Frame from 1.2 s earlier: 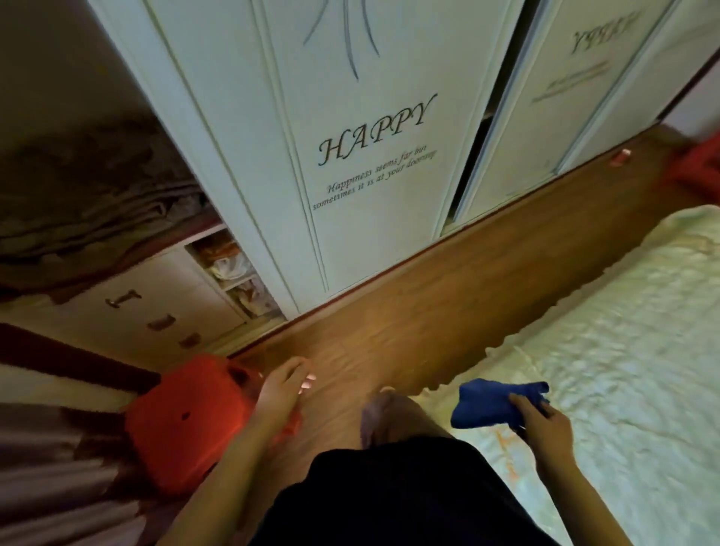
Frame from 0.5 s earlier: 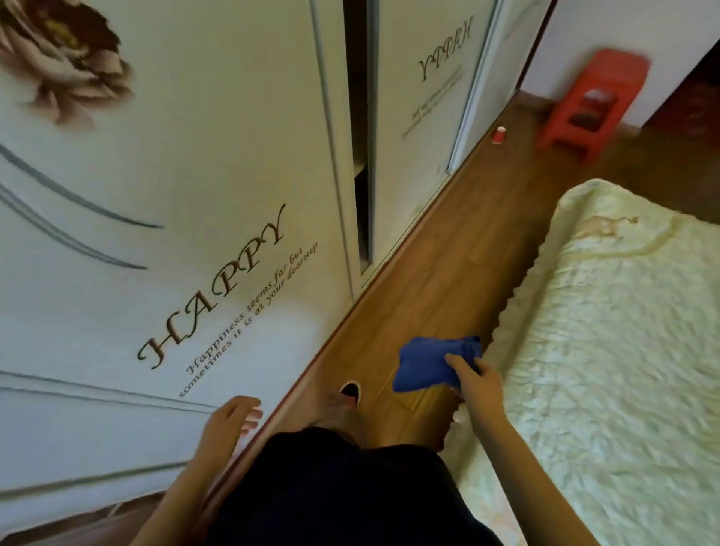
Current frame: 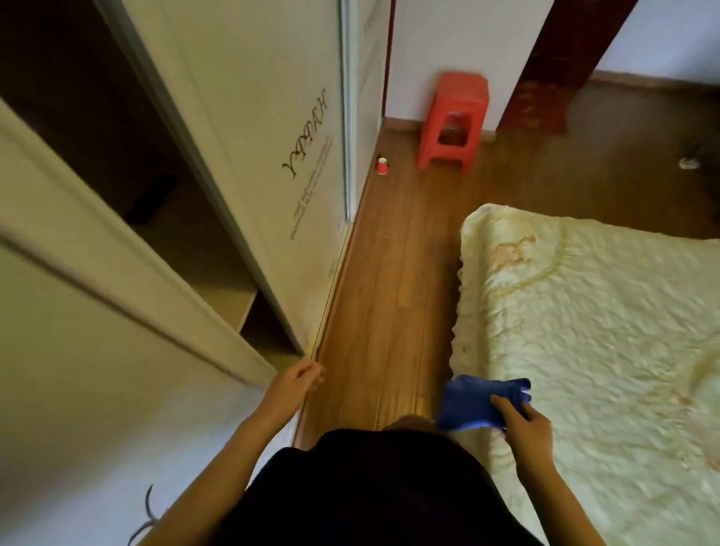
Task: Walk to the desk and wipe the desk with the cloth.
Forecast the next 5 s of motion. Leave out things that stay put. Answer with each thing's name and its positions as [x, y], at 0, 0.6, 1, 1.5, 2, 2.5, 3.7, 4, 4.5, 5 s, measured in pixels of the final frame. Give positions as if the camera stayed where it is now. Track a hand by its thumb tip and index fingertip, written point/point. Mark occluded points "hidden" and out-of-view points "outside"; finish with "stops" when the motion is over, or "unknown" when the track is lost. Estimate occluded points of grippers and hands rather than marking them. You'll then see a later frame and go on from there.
blue cloth: [481, 403] [494, 218] [475, 140] [513, 106] [532, 48] [580, 37] [719, 13] outside outside outside
left hand: [317, 367]/[326, 373] [366, 219]/[375, 223] [369, 163]/[373, 168] [426, 66]/[431, 67] [446, 48]/[448, 52] [513, 26]/[515, 26] [647, 4]/[643, 12] outside outside outside
right hand: [494, 401]/[495, 412] [502, 213]/[502, 220] [483, 138]/[484, 141] [521, 98]/[522, 111] [539, 49]/[540, 47] [586, 34]/[585, 38] outside outside outside outside

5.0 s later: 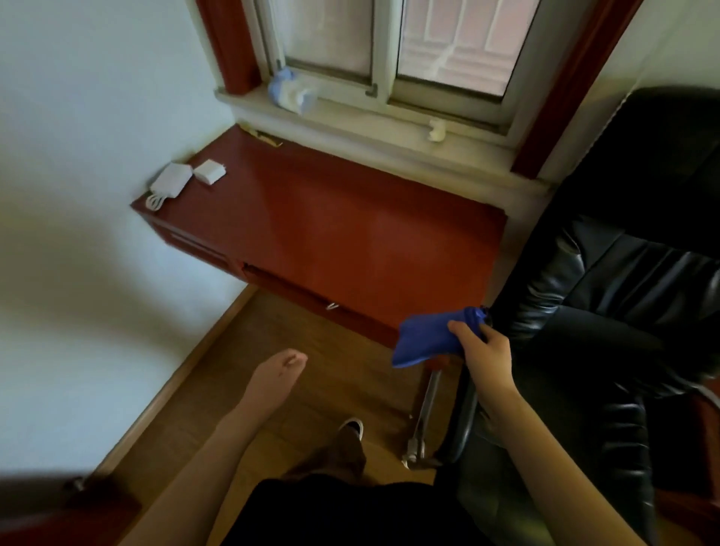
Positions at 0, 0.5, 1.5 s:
blue cloth: [435, 337] [433, 294] [449, 243]
left hand: [302, 361]/[310, 364] [364, 278]/[365, 260] [381, 254]/[385, 239]
right hand: [451, 321]/[451, 321] [443, 311]/[443, 318] [429, 239]/[440, 224]

